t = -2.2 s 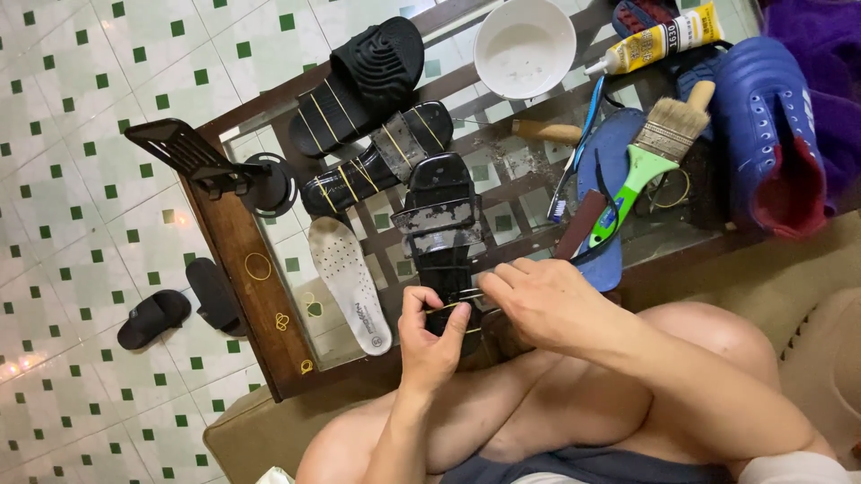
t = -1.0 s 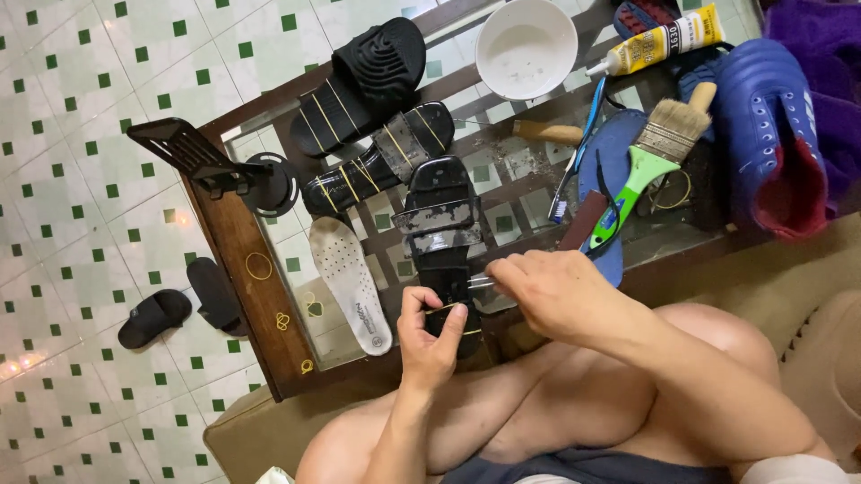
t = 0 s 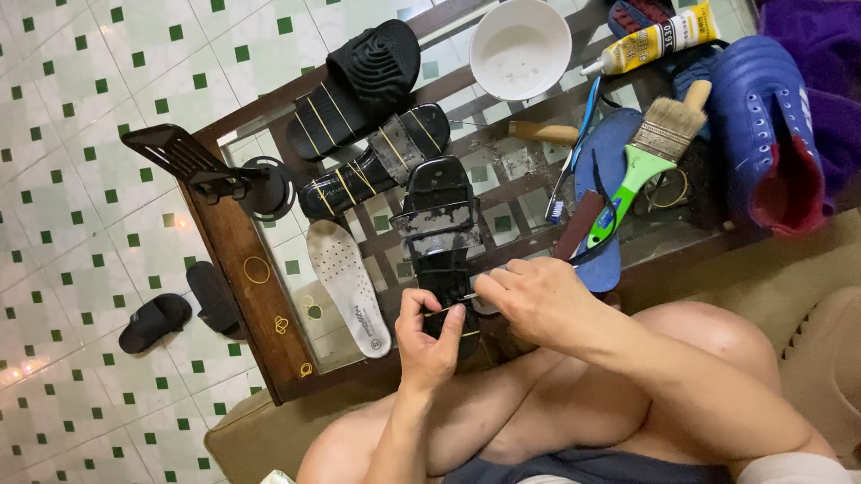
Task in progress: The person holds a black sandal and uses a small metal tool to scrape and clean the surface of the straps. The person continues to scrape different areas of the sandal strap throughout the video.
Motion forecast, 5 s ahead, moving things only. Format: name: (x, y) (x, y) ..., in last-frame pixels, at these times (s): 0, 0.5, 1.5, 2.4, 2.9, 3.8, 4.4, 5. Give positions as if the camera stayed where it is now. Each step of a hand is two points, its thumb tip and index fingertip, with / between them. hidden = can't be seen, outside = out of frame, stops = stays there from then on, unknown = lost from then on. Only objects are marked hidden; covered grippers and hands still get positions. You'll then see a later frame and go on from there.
black sandal with translucent straps: (440, 247) (445, 256) (435, 250) (450, 258) (437, 252) (479, 265) (436, 252) (429, 250)
small metal tweezers: (470, 297) (489, 261) (470, 292) (500, 244) (475, 292) (549, 184) (490, 272) (467, 285)
black shoelace: (607, 225) (605, 215) (583, 251) (512, 299) (535, 263) (519, 227) (473, 226) (459, 241)
left hand: (460, 307)/(440, 312) (464, 306)/(443, 312) (456, 305)/(441, 313) (463, 306)/(444, 310) (459, 304)/(443, 313) (488, 316)/(469, 319) (455, 301)/(439, 311) (454, 301)/(440, 315)
right hand: (501, 286)/(493, 290) (510, 267)/(520, 268) (502, 300)/(494, 294) (526, 254)/(528, 255) (500, 297)/(501, 295) (570, 179)/(557, 198) (516, 277)/(517, 276) (484, 296)/(491, 297)

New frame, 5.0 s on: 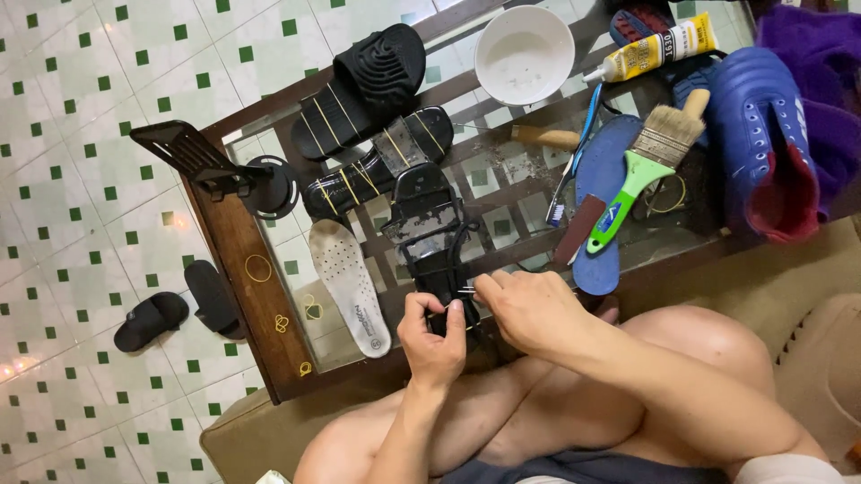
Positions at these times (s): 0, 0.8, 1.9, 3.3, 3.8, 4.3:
black sandal with translucent straps: (430, 251) (449, 255) (440, 252) (451, 255) stops
small metal tweezers: (468, 286) (517, 214) (478, 294) (473, 281) (474, 276) (473, 269)
black shoelace: (460, 242) (500, 231) (524, 230) stops
left hand: (455, 302)/(441, 316) (469, 309)/(452, 321) (453, 309)/(446, 316) (467, 310)/(452, 312) (472, 307)/(452, 314) (465, 309)/(451, 312)
right hand: (485, 298)/(492, 298) (548, 223)/(529, 228) (493, 295)/(504, 292) (486, 278)/(494, 281) (469, 296)/(476, 284) (466, 297)/(469, 293)

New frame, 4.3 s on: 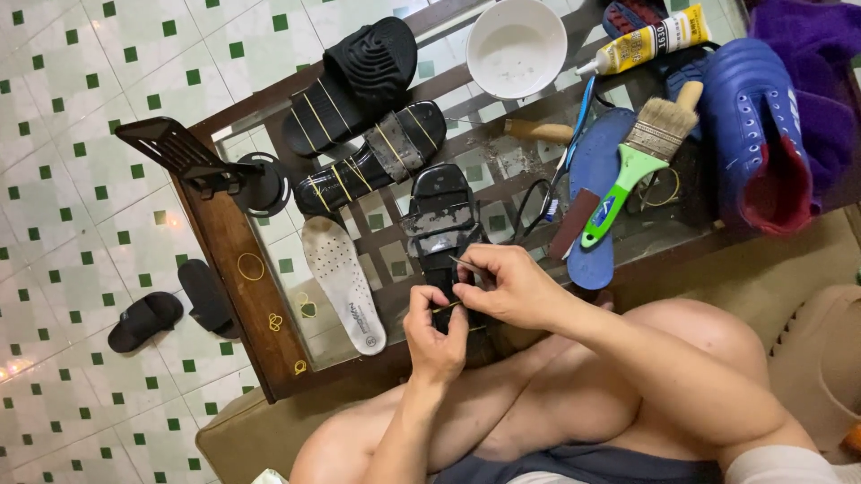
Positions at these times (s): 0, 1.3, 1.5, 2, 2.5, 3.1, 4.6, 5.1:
black sandal with translucent straps: (443, 250) (386, 251) (382, 247) (397, 243) (405, 244) (418, 245) (414, 243) (381, 233)
small metal tweezers: (467, 265) (471, 367) (483, 343) (478, 258) (462, 300) (456, 286) hidden hidden
black shoelace: (519, 226) (470, 291) (482, 289) (458, 275) (479, 259) stops
left hand: (459, 305)/(446, 308) (419, 319)/(406, 311) (422, 314)/(403, 309) (446, 312)/(422, 311) (447, 317)/(420, 310) (457, 327)/(431, 316) (443, 325)/(420, 302) (433, 309)/(403, 297)
right hand: (460, 293)/(463, 290) (476, 376)/(479, 380) (493, 350)/(481, 344) (495, 263)/(490, 261) (466, 304)/(458, 295) (448, 314)/(452, 295) unknown

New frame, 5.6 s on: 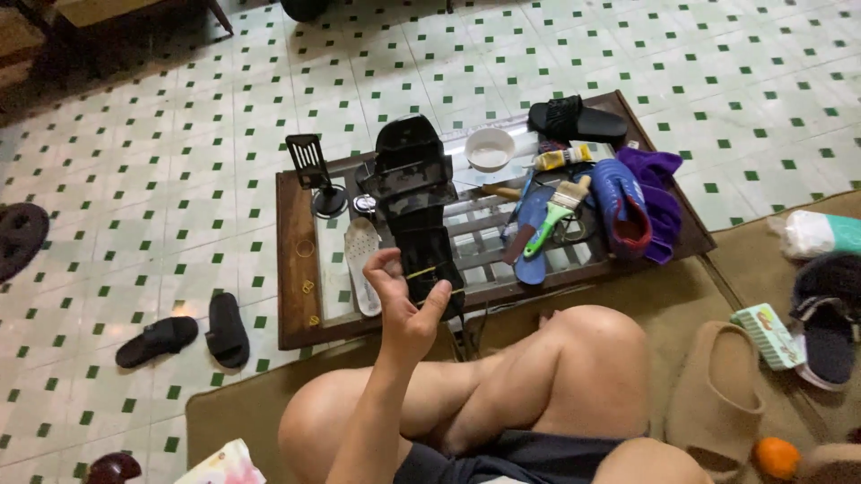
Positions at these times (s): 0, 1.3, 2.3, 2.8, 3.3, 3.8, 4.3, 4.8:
black sandal with translucent straps: (416, 212) (453, 231) (441, 226) (439, 230) (446, 232) (450, 232) (443, 240) (442, 242)
small metal tweezers: hidden (475, 295) (493, 271) (510, 320) (488, 325) (492, 334) (498, 343) (494, 348)
left hand: (452, 283)/(403, 258) (474, 305)/(440, 261) (463, 309)/(445, 277) (466, 313)/(444, 283) (468, 316)/(450, 285) (466, 319)/(449, 293) (466, 318)/(449, 308) (460, 327)/(448, 319)

